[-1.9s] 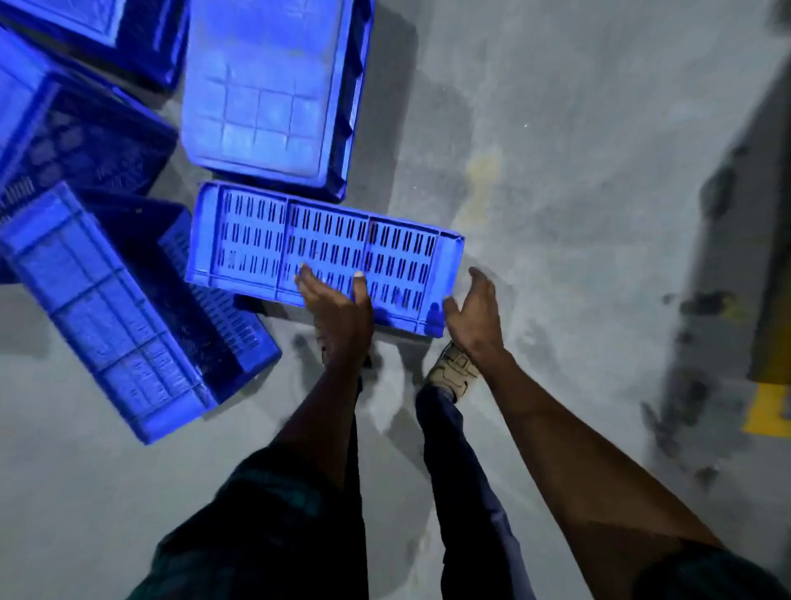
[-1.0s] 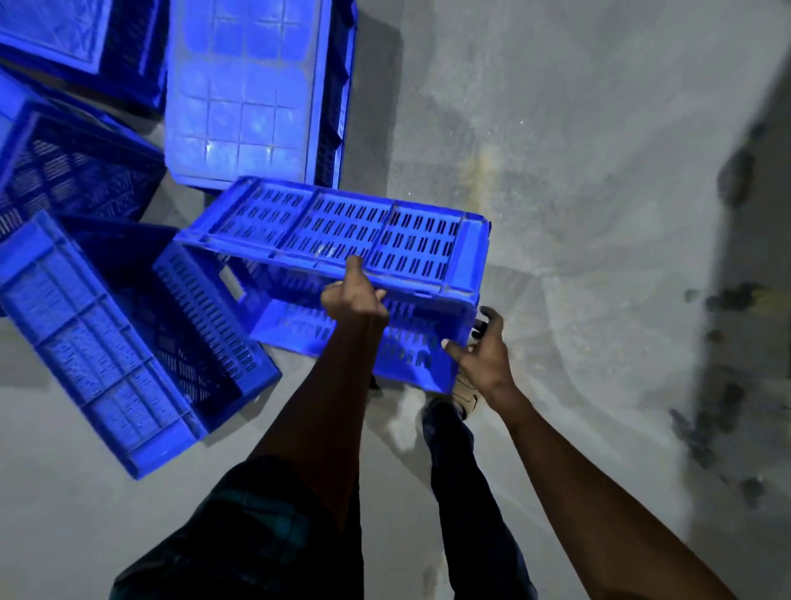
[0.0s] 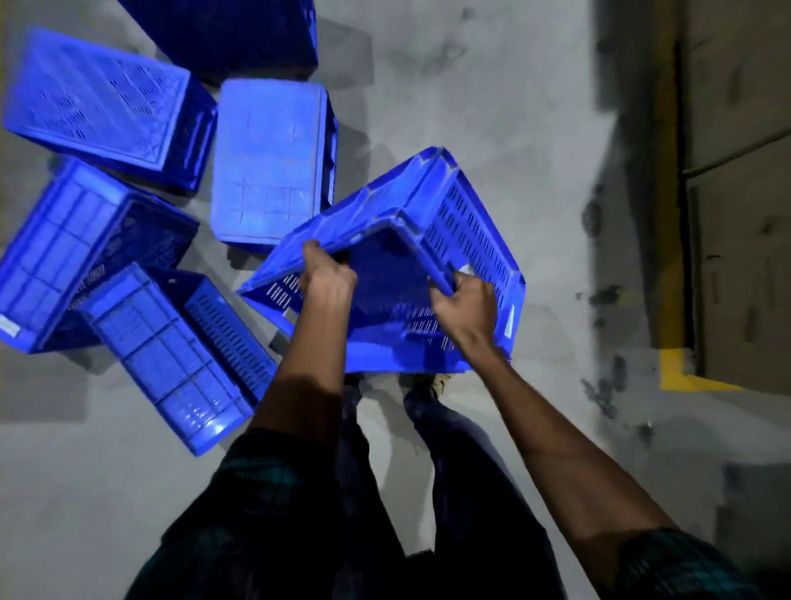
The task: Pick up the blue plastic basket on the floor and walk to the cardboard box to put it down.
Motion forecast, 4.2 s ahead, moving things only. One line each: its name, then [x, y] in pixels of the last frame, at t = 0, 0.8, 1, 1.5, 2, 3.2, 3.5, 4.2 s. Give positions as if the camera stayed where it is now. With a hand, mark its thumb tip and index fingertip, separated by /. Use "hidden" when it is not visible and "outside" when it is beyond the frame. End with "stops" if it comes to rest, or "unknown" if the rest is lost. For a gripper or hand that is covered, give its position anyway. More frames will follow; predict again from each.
blue plastic basket with solid bottom: [389, 266] [241, 305] [228, 275] [169, 265] [233, 287] outside outside outside
left hand: [305, 239]/[317, 237] [161, 268]/[120, 289] [90, 297]/[42, 333] outside/[30, 322] [24, 247]/[55, 277] outside outside outside
right hand: [431, 287]/[441, 301] [401, 310]/[425, 373] [334, 333]/[367, 370] [264, 236]/[314, 284] [455, 248]/[452, 289] outside outside outside

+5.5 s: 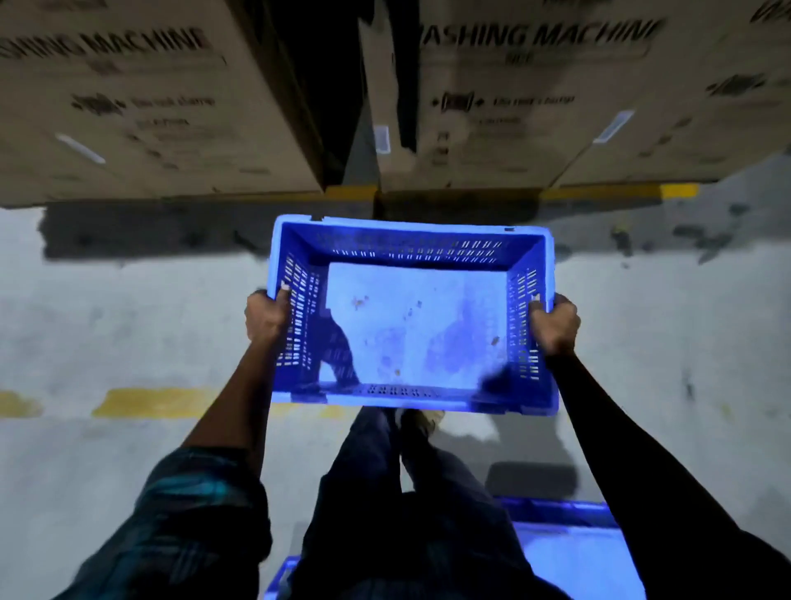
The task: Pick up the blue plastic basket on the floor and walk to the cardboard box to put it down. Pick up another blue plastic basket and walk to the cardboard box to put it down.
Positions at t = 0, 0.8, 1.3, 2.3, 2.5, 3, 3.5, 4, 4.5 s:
blue plastic basket with solid bottom: [414, 315] [394, 318] [392, 284] [390, 289] [390, 289] [390, 289] [390, 289] hidden hidden
left hand: [284, 284]/[280, 304] [329, 314]/[318, 318] [339, 282]/[326, 278] [383, 284]/[369, 265] [397, 296]/[387, 277] [458, 378]/[466, 356] [718, 534]/[725, 527] outside outside
right hand: [535, 304]/[533, 308] [457, 312]/[467, 308] [446, 282]/[460, 274] [451, 292]/[464, 281] [465, 307]/[482, 298] [558, 471]/[592, 466] outside outside outside

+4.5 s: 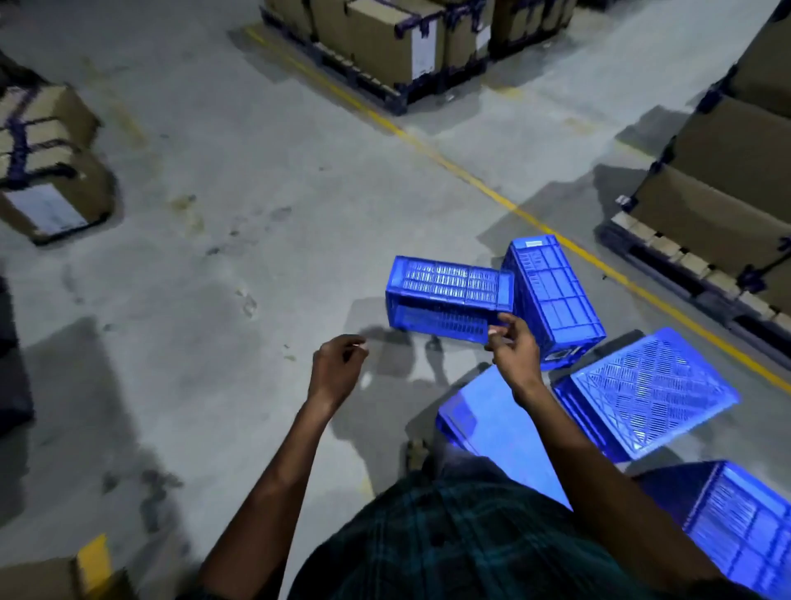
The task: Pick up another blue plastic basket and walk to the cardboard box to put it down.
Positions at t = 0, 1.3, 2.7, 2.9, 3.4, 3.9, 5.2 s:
blue plastic basket with lattice bottom: [450, 299] [450, 299] [439, 290] [435, 305] [444, 311] [445, 313] [453, 265]
left hand: [363, 345]/[368, 340] [452, 245]/[453, 248] [436, 275]/[452, 263] [435, 286]/[449, 276] [447, 283]/[454, 278] [431, 288]/[433, 272] [407, 224]/[398, 234]
right hand: [490, 327]/[494, 316] [502, 269]/[510, 273] [490, 308]/[505, 310] [487, 321]/[500, 324] [496, 323]/[497, 330] [496, 321]/[505, 323] [530, 268]/[532, 278]

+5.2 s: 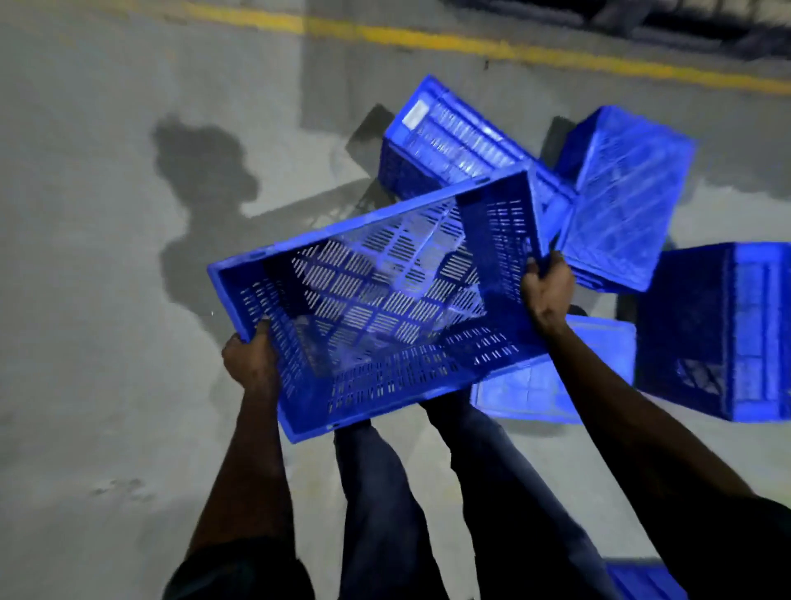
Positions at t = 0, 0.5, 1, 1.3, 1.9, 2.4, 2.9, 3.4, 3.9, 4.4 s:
blue plastic basket with lattice bottom: [386, 301] [490, 395] outside outside outside outside outside outside outside outside
left hand: [264, 320]/[263, 339] [281, 296]/[279, 314] [631, 446]/[587, 432] outside outside outside outside outside outside outside
right hand: [539, 262]/[541, 266] outside outside outside outside outside outside outside outside outside

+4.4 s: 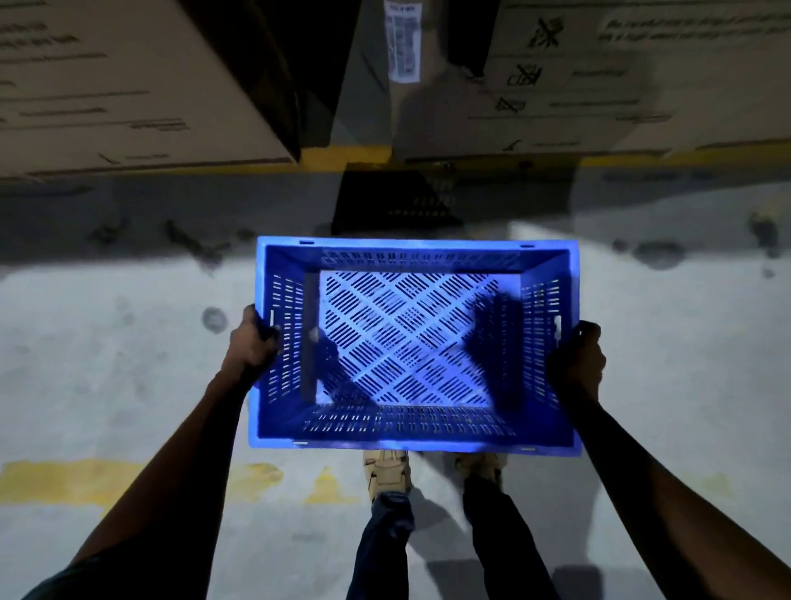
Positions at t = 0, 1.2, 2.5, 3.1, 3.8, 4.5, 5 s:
blue plastic basket with lattice bottom: [417, 344] [413, 355] [410, 335] [416, 373] [418, 321] [418, 334] [415, 333]
left hand: [276, 337]/[261, 327] [269, 354]/[258, 354] [260, 343]/[251, 337] [267, 382]/[259, 377] [270, 339]/[268, 329] [269, 345]/[264, 339] [272, 351]/[259, 336]
right hand: [562, 356]/[573, 338] [558, 365]/[567, 352] [553, 352]/[561, 334] [553, 390]/[562, 364] [557, 343]/[568, 318] [552, 349]/[563, 326] [546, 360]/[577, 313]

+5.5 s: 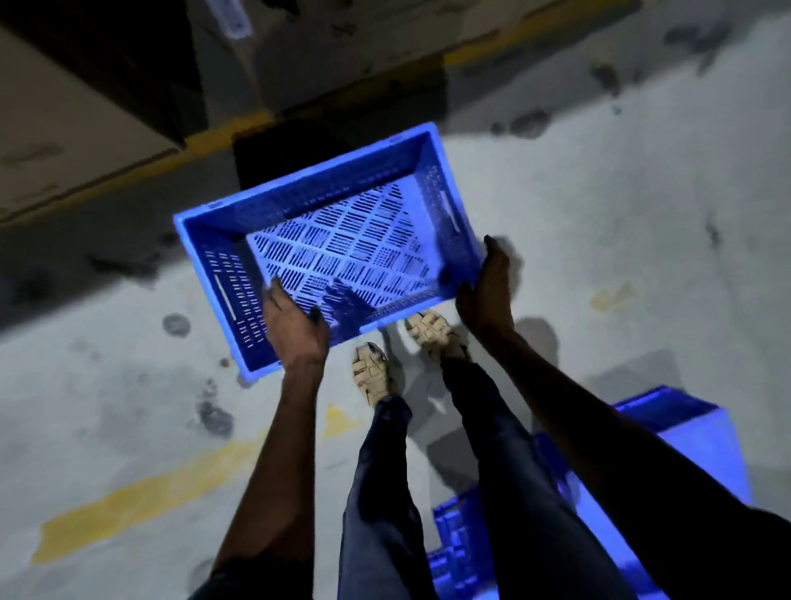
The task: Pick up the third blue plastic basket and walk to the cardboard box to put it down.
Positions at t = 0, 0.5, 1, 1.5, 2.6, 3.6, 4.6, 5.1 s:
blue plastic basket with slotted sides: [467, 532] [467, 532] [467, 532] [467, 532] outside outside outside outside
blue plastic basket with lattice bottom: [451, 578] [451, 578] [451, 578] [451, 578] [451, 578] [451, 578] outside outside
left hand: [317, 311]/[275, 285] [520, 451]/[525, 414] outside outside outside [470, 582]/[524, 578] [437, 599]/outside [426, 572]/[445, 520]
right hand: [463, 287]/[486, 249] [586, 493]/[623, 471] outside outside outside outside outside outside

